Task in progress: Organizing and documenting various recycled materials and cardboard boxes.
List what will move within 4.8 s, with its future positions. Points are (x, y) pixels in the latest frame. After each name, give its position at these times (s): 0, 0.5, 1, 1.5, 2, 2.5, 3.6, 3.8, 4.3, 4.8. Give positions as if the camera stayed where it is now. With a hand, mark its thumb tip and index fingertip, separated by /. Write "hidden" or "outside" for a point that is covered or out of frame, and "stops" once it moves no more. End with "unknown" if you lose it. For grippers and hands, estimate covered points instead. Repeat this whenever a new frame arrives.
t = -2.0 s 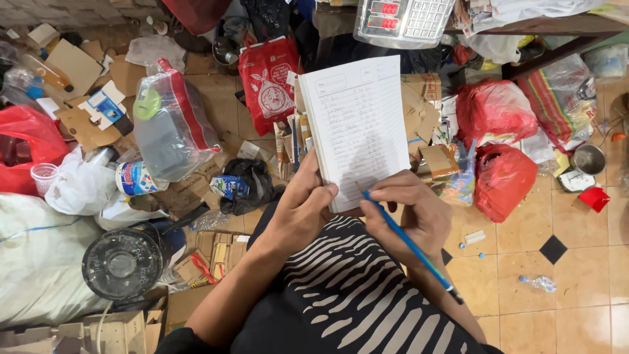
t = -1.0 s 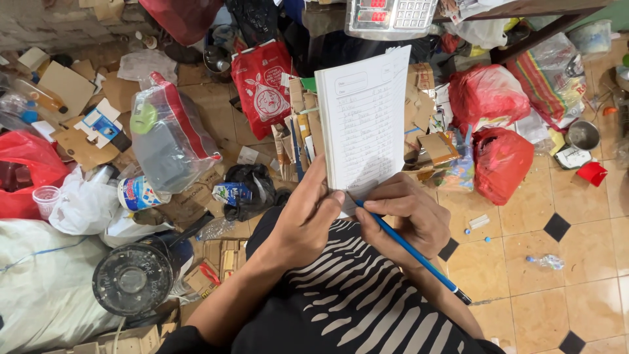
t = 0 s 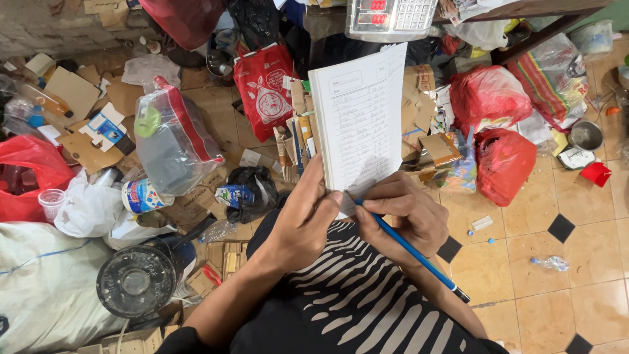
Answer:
notebook with neon green cover: (357, 126) (353, 126) (351, 125) (351, 127) (351, 128) (354, 129) (414, 149) (461, 144) (483, 141) (386, 104)
blue pencil: (409, 248) (408, 245) (407, 241) (409, 242) (409, 245) (415, 245) (495, 190) (551, 205) (573, 206) (522, 165)
left hand: (337, 196)/(345, 147) (336, 194)/(344, 146) (333, 196)/(341, 147) (333, 198)/(342, 149) (330, 198)/(340, 150) (330, 197)/(340, 151) (375, 183)/(366, 133) (418, 180)/(411, 146) (448, 179)/(456, 170) (365, 144)/(379, 134)
right hand: (356, 205)/(370, 199) (356, 204)/(371, 198) (357, 204)/(373, 198) (357, 206)/(372, 202) (356, 204)/(371, 200) (364, 206)/(378, 200) (450, 164)/(463, 146) (507, 165)/(531, 147) (531, 163)/(560, 148) (512, 120)/(514, 110)

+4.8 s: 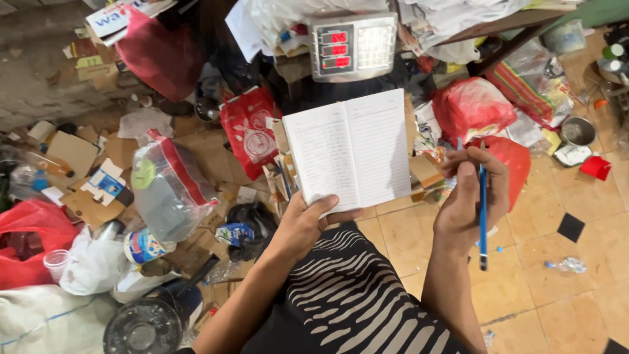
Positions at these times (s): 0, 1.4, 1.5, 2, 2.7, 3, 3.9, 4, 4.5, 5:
notebook with neon green cover: (350, 154) (302, 143) (302, 142) (290, 140) (283, 146) stops
blue pencil: (483, 206) (351, 222) (351, 221) (348, 218) (341, 225) (347, 226) (349, 229) stops
left hand: (334, 195)/(348, 182) (292, 198)/(306, 184) (292, 198)/(304, 183) (284, 198)/(298, 182) (278, 203)/(291, 187) (281, 205)/(295, 189) stops
right hand: (466, 163)/(467, 153) (306, 196)/(310, 189) (305, 196)/(309, 189) (301, 197)/(305, 188) (296, 201)/(300, 193) (302, 200)/(306, 195) (300, 203)/(306, 198) (300, 203)/(306, 197) (301, 205)/(306, 200) (305, 205)/(311, 200)

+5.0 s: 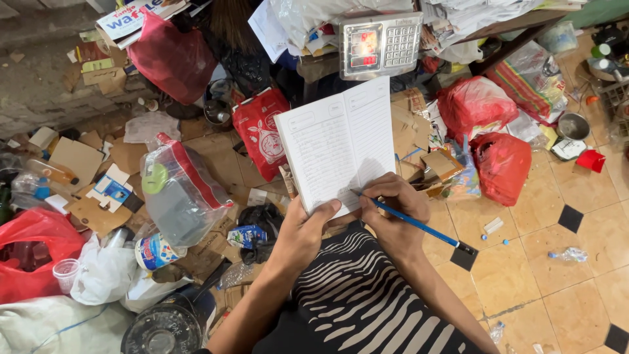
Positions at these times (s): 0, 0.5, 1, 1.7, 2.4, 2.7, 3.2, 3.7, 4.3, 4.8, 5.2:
notebook with neon green cover: (337, 147) (338, 143) (333, 146) (339, 164) (359, 188) (365, 192) (348, 216) (324, 178) (327, 180) (326, 295) (374, 324)
blue pencil: (413, 221) (414, 220) (432, 204) (352, 166) hidden hidden hidden hidden hidden hidden hidden
cardboard bundle tied with green string: (405, 138) (405, 138) (405, 138) (405, 138) (405, 138) (405, 138) (405, 138) (405, 138) (405, 138) (360, 148) (365, 152)
left hand: (336, 202)/(350, 187) (334, 201)/(348, 185) (332, 199)/(346, 182) (326, 207)/(330, 197) (352, 196)/(360, 188) (356, 194)/(360, 191) (340, 218)/(348, 211) (311, 189)/(320, 175) (316, 188)/(327, 179) (326, 299)/(323, 289) (378, 333)/(370, 325)
right hand: (362, 199)/(370, 193) (363, 195)/(370, 190) (376, 191)/(380, 189) (346, 199)/(358, 206) (381, 224)/(377, 217) (401, 211)/(401, 201) (380, 193)/(371, 198) (366, 202)/(368, 197) (366, 205)/(372, 195) (376, 156)/(379, 147) (377, 145)/(382, 145)

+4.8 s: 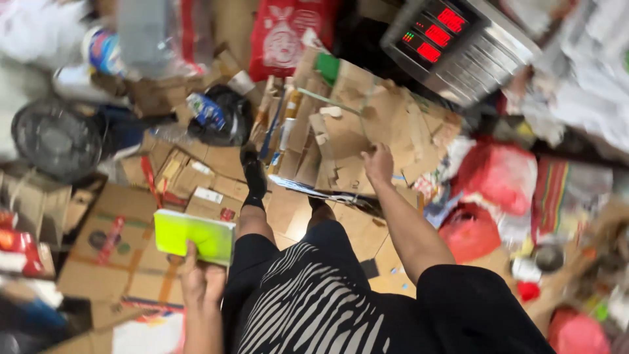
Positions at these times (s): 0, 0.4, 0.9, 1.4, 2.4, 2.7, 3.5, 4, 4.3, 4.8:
notebook with neon green cover: (195, 237) (218, 286) (231, 302) (215, 285) outside outside outside outside outside (164, 332)
cardboard bundle tied with green string: (354, 133) (360, 137) (366, 131) (342, 150) outside hidden hidden hidden hidden hidden
left hand: (189, 241)/(198, 229) (213, 295)/(216, 283) (225, 313)/(229, 299) (211, 295)/(215, 283) outside outside outside outside outside (165, 340)/(163, 332)
right hand: (362, 151)/(372, 146) (375, 142)/(379, 145) (380, 129)/(383, 137) (363, 159)/(363, 162) outside outside (164, 232)/(158, 221) (175, 213)/(169, 204) (219, 154)/(216, 147) (231, 122)/(233, 120)

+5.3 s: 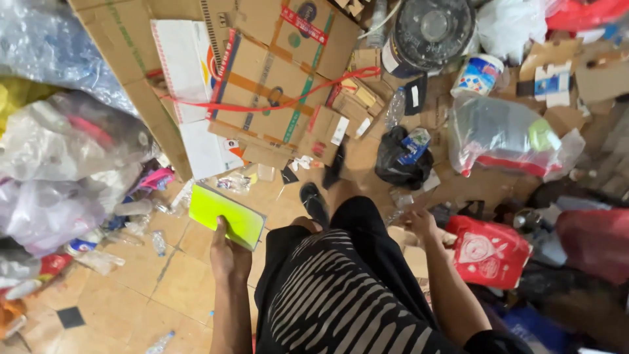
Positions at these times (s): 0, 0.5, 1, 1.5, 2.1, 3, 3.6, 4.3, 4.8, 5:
notebook with neon green cover: (227, 215) (287, 180) (355, 137) (438, 113) (457, 99) (449, 149) (364, 181) (372, 190) (318, 180) (280, 143)
flattened popcorn-print cardboard bundle: (411, 256) (411, 256) (411, 256) (411, 256) (411, 256) (446, 286) (421, 288) (398, 292) (456, 219) (474, 139)
left hand: (217, 220)/(226, 209) (279, 182)/(287, 177) (351, 135)/(351, 131) (438, 107)/(436, 107) (464, 92)/(454, 94) (455, 146)/(447, 146) (369, 180)/(364, 177) (377, 185)/(370, 184) (319, 179)/(320, 181) (279, 141)/(280, 127)
right hand: (406, 208)/(402, 208) (390, 297)/(387, 295) (421, 268)/(417, 264) (456, 241)/(452, 237) (454, 164)/(449, 165) (406, 275)/(406, 278) (398, 282)/(424, 286) (386, 310)/(391, 303) (427, 256)/(436, 252) (441, 207)/(449, 207)

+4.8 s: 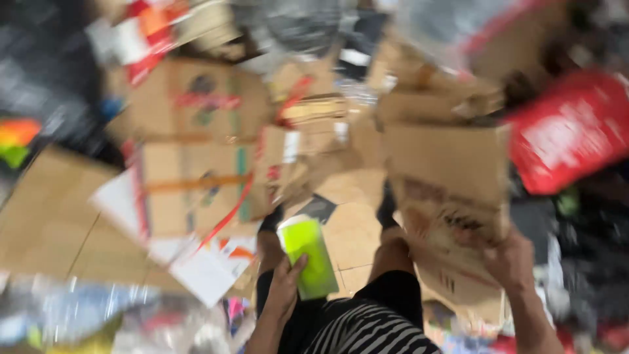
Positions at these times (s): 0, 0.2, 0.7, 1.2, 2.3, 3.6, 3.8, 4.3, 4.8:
notebook with neon green cover: (308, 257) (239, 273) (287, 175) (404, 136) outside (120, 196) (172, 187) (290, 160) (273, 177)
flattened popcorn-print cardboard bundle: (447, 206) (407, 122) (449, 145) (540, 194) hidden hidden hidden hidden hidden
left hand: (306, 258)/(311, 253) (235, 275)/(231, 256) (277, 175)/(286, 158) (407, 127)/(414, 125) outside (103, 195)/(120, 190) (158, 186)/(173, 182) (278, 151)/(287, 152) (261, 171)/(268, 168)
right hand: (473, 235)/(480, 222) (433, 189)/(442, 180) (470, 197)/(481, 171) (568, 269)/(567, 243) outside (364, 179)/(366, 176) (388, 177)/(390, 174) (480, 268)/(474, 270) (464, 229)/(458, 228)

